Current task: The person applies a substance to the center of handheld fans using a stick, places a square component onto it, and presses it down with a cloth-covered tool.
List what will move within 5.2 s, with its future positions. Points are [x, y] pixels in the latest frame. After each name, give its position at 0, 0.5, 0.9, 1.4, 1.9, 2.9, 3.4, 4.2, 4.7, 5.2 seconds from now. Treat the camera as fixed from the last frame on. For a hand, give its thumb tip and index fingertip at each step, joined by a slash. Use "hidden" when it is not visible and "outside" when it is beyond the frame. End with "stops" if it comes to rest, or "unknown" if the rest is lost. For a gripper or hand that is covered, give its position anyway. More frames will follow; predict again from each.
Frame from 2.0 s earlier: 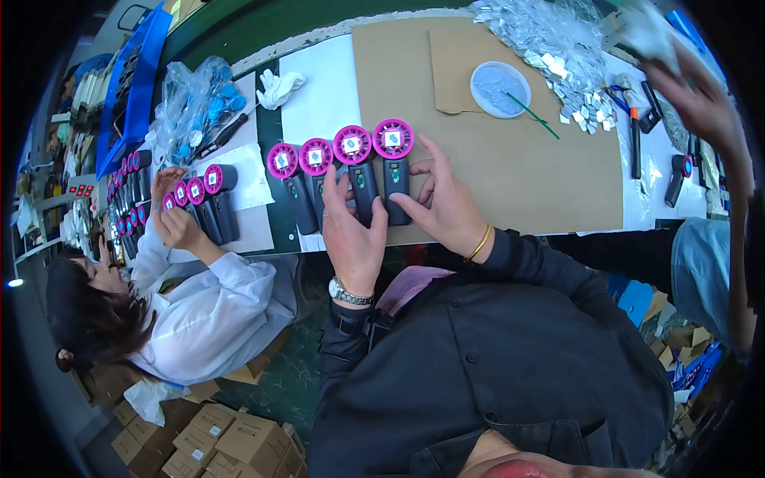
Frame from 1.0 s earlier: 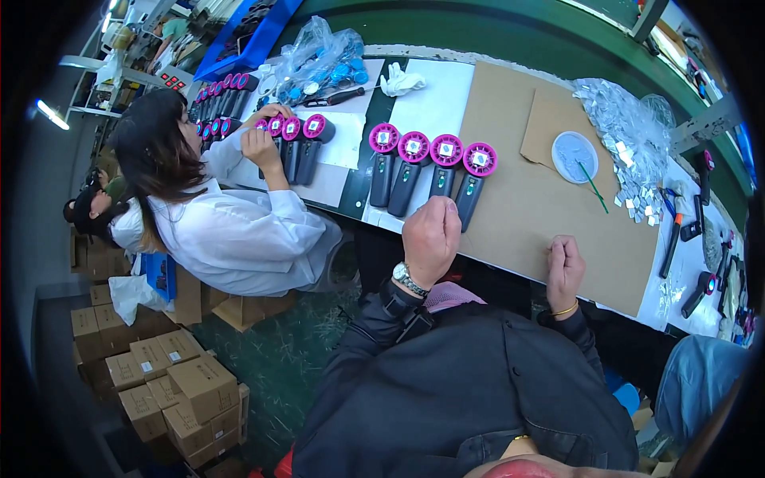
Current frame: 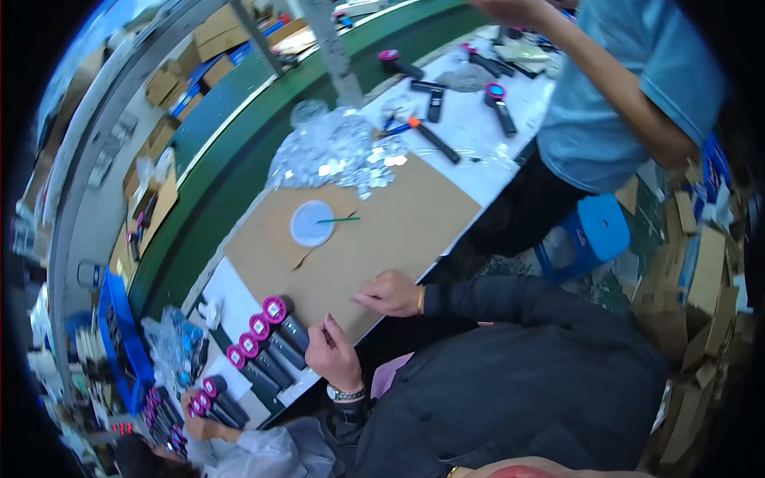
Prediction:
left hand: [325, 320]/[329, 324] [399, 328]/[389, 313] [393, 326]/[386, 310] [367, 336]/[354, 323] [363, 366]/[358, 372] [251, 378]/[234, 377] [245, 369]/[236, 372] [234, 365]/[232, 365] [229, 379]/[233, 370] [260, 393]/[258, 387]
right hand: [354, 305]/[370, 302] [363, 332]/[377, 321] [348, 328]/[358, 316] [330, 365]/[329, 353] [340, 377]/[350, 367] [371, 314]/[384, 313] [372, 317]/[384, 317] [371, 318]/[384, 318] [370, 315]/[382, 315] [377, 310]/[388, 311]

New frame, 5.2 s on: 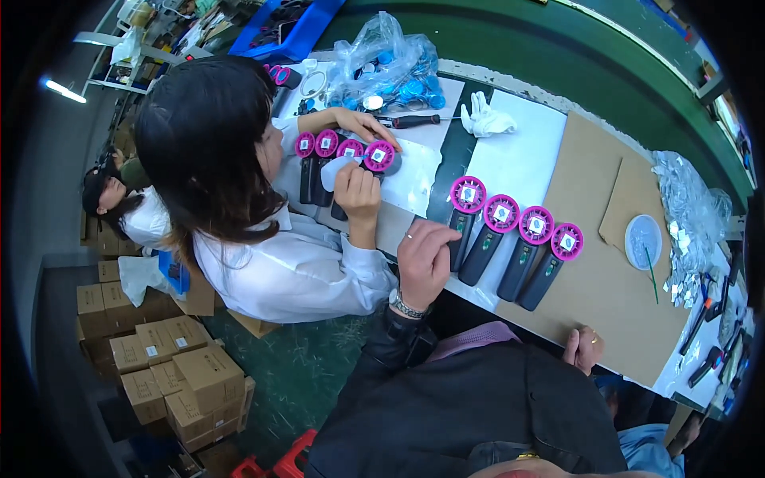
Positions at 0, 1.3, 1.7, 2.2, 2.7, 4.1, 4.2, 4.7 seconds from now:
left hand: [440, 239]/[453, 238] [424, 247]/[427, 239] [413, 249]/[419, 248] [398, 235]/[402, 242] [561, 338]/[560, 336] [587, 385]/[628, 371] [581, 389]/[625, 373] [562, 377]/[600, 359]
right hand: [575, 330]/[575, 342] [576, 329]/[576, 343] [570, 330]/[571, 343] [554, 317]/[562, 328] [562, 382]/[582, 368] [554, 402]/[567, 399] [578, 403]/[597, 403] [559, 397]/[577, 392]

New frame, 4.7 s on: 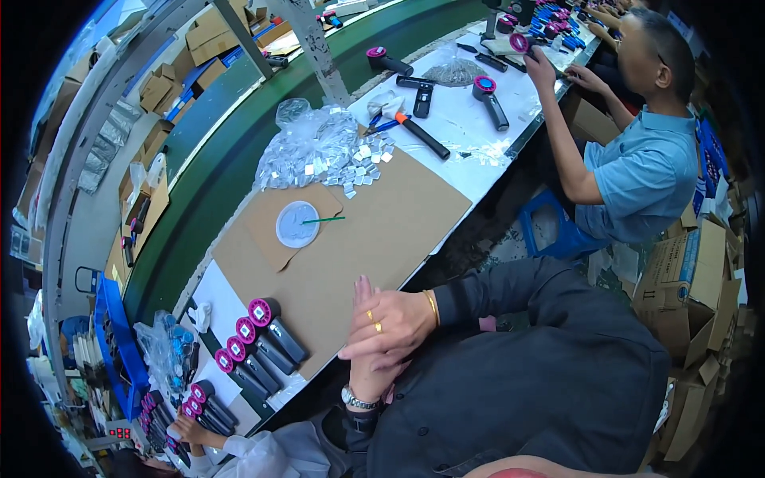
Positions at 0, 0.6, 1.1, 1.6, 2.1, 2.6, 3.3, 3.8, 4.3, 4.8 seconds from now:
black handheld fan with pink head: [387, 62] [387, 62] [387, 62] [387, 62] [387, 62] [387, 62] [387, 62] [424, 181] [385, 228] [351, 279]
black handheld fan with pink head: [530, 51] [530, 51] [530, 51] [530, 51] [530, 51] [530, 51] [530, 51] [530, 51] [530, 51] [449, 123]
pink and black fan with blue center: [490, 100] [490, 100] [490, 100] [490, 100] [490, 100] [490, 100] [490, 100] [490, 100] [490, 100] [464, 110]
left hand: [399, 336]/[385, 294] [402, 334]/[393, 297] [379, 343]/[376, 328] [321, 351]/[319, 351] [284, 348]/[258, 351] [278, 357]/[254, 359] [324, 316]/[330, 326] [348, 286]/[348, 282] [395, 224]/[391, 218] [352, 277]/[353, 280]
right hand: [372, 365]/[344, 357] [368, 369]/[347, 371] [377, 334]/[370, 331] [376, 330]/[381, 319] [376, 301]/[398, 298] [360, 313]/[367, 305] [408, 263]/[422, 256] [431, 191]/[438, 153] [410, 246]/[404, 203] [446, 145]/[465, 126]

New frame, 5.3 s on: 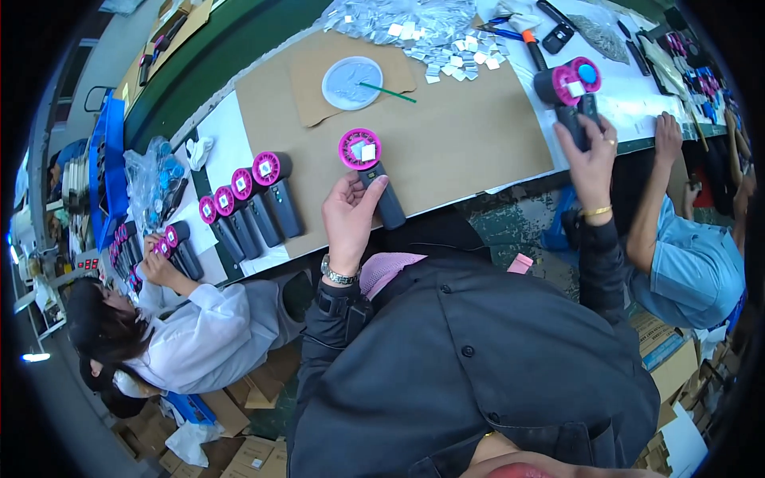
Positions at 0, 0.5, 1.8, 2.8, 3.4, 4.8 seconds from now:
black handheld fan with pink head: [373, 177] [364, 177] [359, 182] [359, 175] [362, 173] [354, 168]
black handheld fan with pink head: [568, 109] [466, 138] stops
pink and black fan with blue center: [587, 97] [494, 115] [501, 114] stops
left hand: [379, 180]/[373, 174] [370, 179]/[361, 177] [351, 164]/[352, 138] [354, 148]/[349, 140] [357, 161]/[355, 148] [457, 133]/[459, 108]
right hand: [558, 127]/[578, 116] [466, 160]/[486, 140] [406, 199]/[405, 183] [363, 210]/[380, 182] [362, 206]/[379, 179] [473, 167]/[486, 144]

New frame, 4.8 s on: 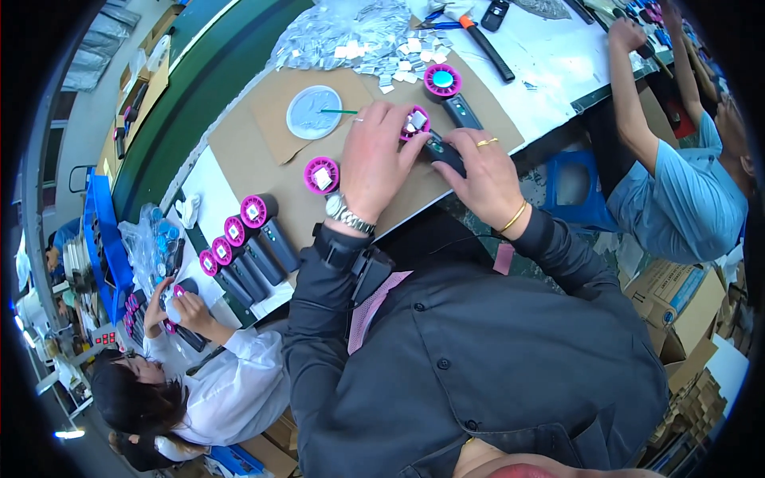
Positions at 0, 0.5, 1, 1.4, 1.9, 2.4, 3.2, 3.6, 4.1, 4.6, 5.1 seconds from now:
black handheld fan with pink head: [432, 142] [427, 146] [429, 146] [427, 147] [428, 147] [428, 147] [428, 147] [428, 147] [431, 144] [407, 164] [406, 167]
pink and black fan with blue center: [454, 103] [454, 103] [454, 103] [454, 103] [457, 105] [450, 110] [175, 271] [194, 252] stops
left hand: [417, 135]/[413, 111] [412, 129]/[403, 120] [414, 135]/[430, 115] [401, 143]/[406, 103] [342, 200]/[317, 172] [369, 215]/[353, 193] [182, 257]/[188, 260] [192, 252]/[197, 250] [193, 248]/[187, 242] [396, 145]/[390, 128] [380, 143]/[379, 139]
right hand: [444, 163]/[449, 137] [437, 171]/[441, 142] [435, 172]/[441, 143] [438, 173]/[448, 142] [461, 134]/[472, 103] [464, 147]/[478, 103] [423, 163]/[420, 157] [467, 138]/[469, 134] [442, 161]/[450, 120] [408, 190]/[413, 139] [407, 193]/[413, 141]

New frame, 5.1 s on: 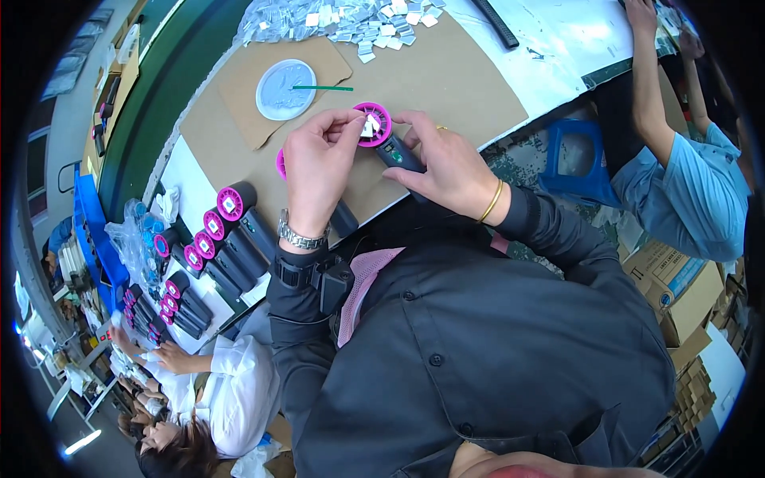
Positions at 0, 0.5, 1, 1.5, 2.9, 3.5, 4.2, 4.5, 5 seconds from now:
black handheld fan with pink head: [390, 148] [390, 147] [389, 146] [392, 147] [331, 179] stops
thin green stick: [323, 87] [323, 87] [323, 87] [323, 87] [323, 87] [321, 68] [325, 78] [318, 72] [320, 62]
left hand: [359, 120]/[358, 115] [325, 164]/[314, 141] [288, 164]/[283, 153] [303, 169]/[301, 162] [317, 178]/[283, 152] [321, 178]/[310, 166] stops
right hand: [392, 174]/[398, 116] [395, 174]/[398, 116] [396, 173]/[399, 114] [398, 172]/[401, 114] [341, 103]/[336, 80] [338, 63]/[343, 54] [339, 74]/[347, 70] [338, 64]/[343, 63] [343, 56]/[343, 53]

